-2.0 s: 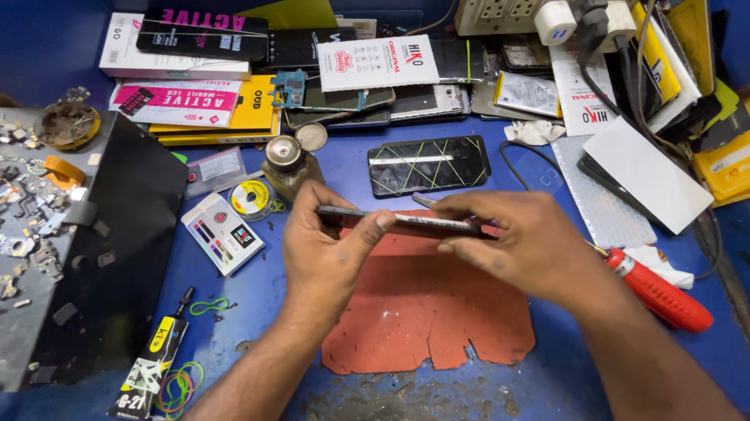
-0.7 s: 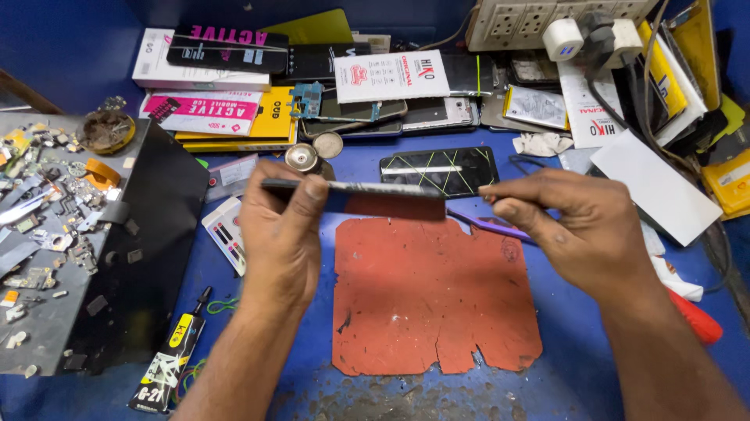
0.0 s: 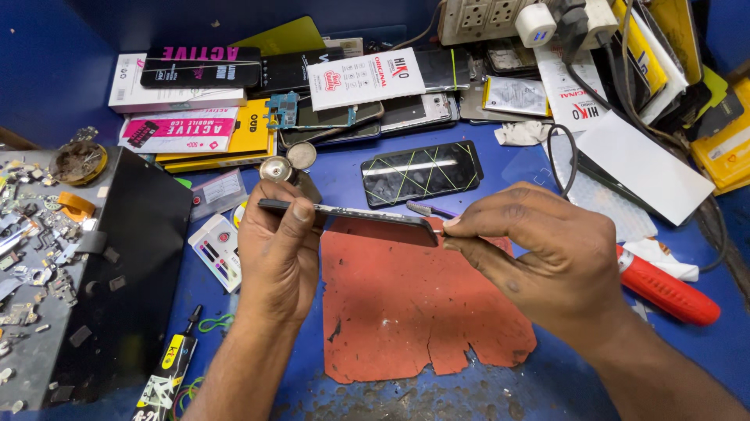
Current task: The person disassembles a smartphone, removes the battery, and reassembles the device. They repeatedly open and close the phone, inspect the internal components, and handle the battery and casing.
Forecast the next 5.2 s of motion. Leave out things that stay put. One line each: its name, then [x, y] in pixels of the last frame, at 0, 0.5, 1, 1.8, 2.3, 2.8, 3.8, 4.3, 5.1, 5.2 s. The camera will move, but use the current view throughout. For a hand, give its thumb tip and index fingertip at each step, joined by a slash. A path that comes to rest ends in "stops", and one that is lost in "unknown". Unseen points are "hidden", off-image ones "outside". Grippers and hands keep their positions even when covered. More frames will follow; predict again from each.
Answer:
black smartphone with open back: [349, 220] [352, 221] [363, 221] [369, 236] [394, 257] [402, 242] [412, 255] [419, 263] stops
black charging cable: [574, 152] [575, 149] [539, 222] stops
left hand: [304, 205]/[289, 207] [321, 207]/[296, 209] [337, 211]/[306, 219] [349, 230]/[317, 228] [385, 252]/[349, 243] [397, 232]/[358, 234] [411, 249]/[381, 237] [423, 270]/[392, 250] stops
right hand: [454, 239]/[457, 221] [455, 240]/[452, 228] [493, 320]/[490, 265] [499, 175]/[480, 146] [452, 202]/[418, 146] [449, 198]/[418, 123] [447, 265]/[432, 249] [457, 274]/[454, 275] [461, 280]/[461, 279] [463, 279]/[462, 279]

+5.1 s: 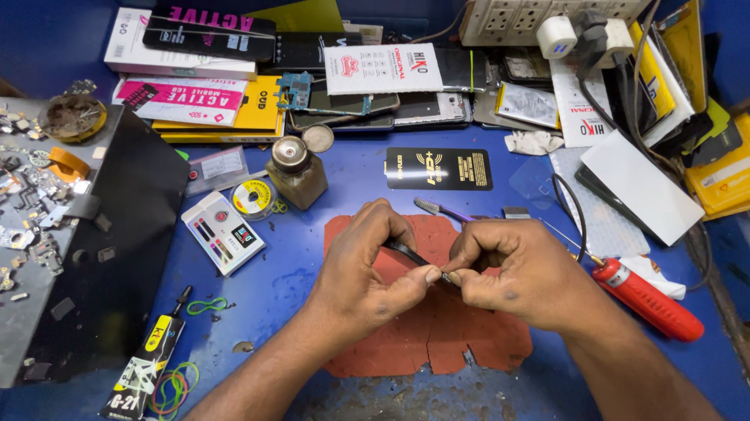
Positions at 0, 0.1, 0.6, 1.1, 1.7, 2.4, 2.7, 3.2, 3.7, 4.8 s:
black smartphone with open back: [420, 260] [420, 259] [413, 252] [439, 241] [442, 247] [415, 237] [416, 235] [413, 234] [411, 236] [390, 234]
left hand: [430, 275]/[401, 249] [430, 273]/[402, 246] [414, 250]/[391, 205] [387, 208]/[389, 188] [389, 212]/[394, 201] [384, 202]/[409, 198] [388, 208]/[403, 222] [385, 203]/[405, 217] [391, 217]/[400, 223] [367, 222]/[378, 224]
right hand: [460, 281]/[461, 280] [462, 280]/[461, 280] [426, 293]/[401, 242] [474, 232]/[420, 202] [479, 214]/[418, 216] [420, 273]/[411, 221] [417, 277]/[430, 215] [423, 278]/[398, 222] [415, 275]/[418, 208] [399, 277]/[402, 213]

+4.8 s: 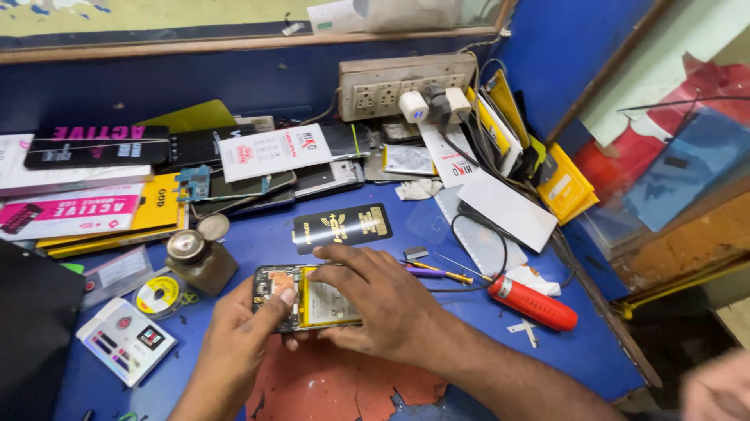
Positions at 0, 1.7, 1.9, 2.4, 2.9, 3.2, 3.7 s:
black smartphone with open back: [314, 298] [327, 292] [330, 291] [328, 293] [332, 292] [332, 291] [334, 283]
left hand: [290, 292]/[303, 291] [280, 268]/[317, 280] [275, 267]/[317, 281] [281, 269]/[316, 282] [273, 259]/[307, 274] [279, 263]/[310, 269] [270, 266]/[296, 245]
right hand: [330, 338]/[318, 276] [325, 316]/[312, 253] [367, 327]/[351, 274] [355, 331]/[339, 273] [352, 328]/[335, 271] [353, 326]/[336, 268] [352, 314]/[332, 270]

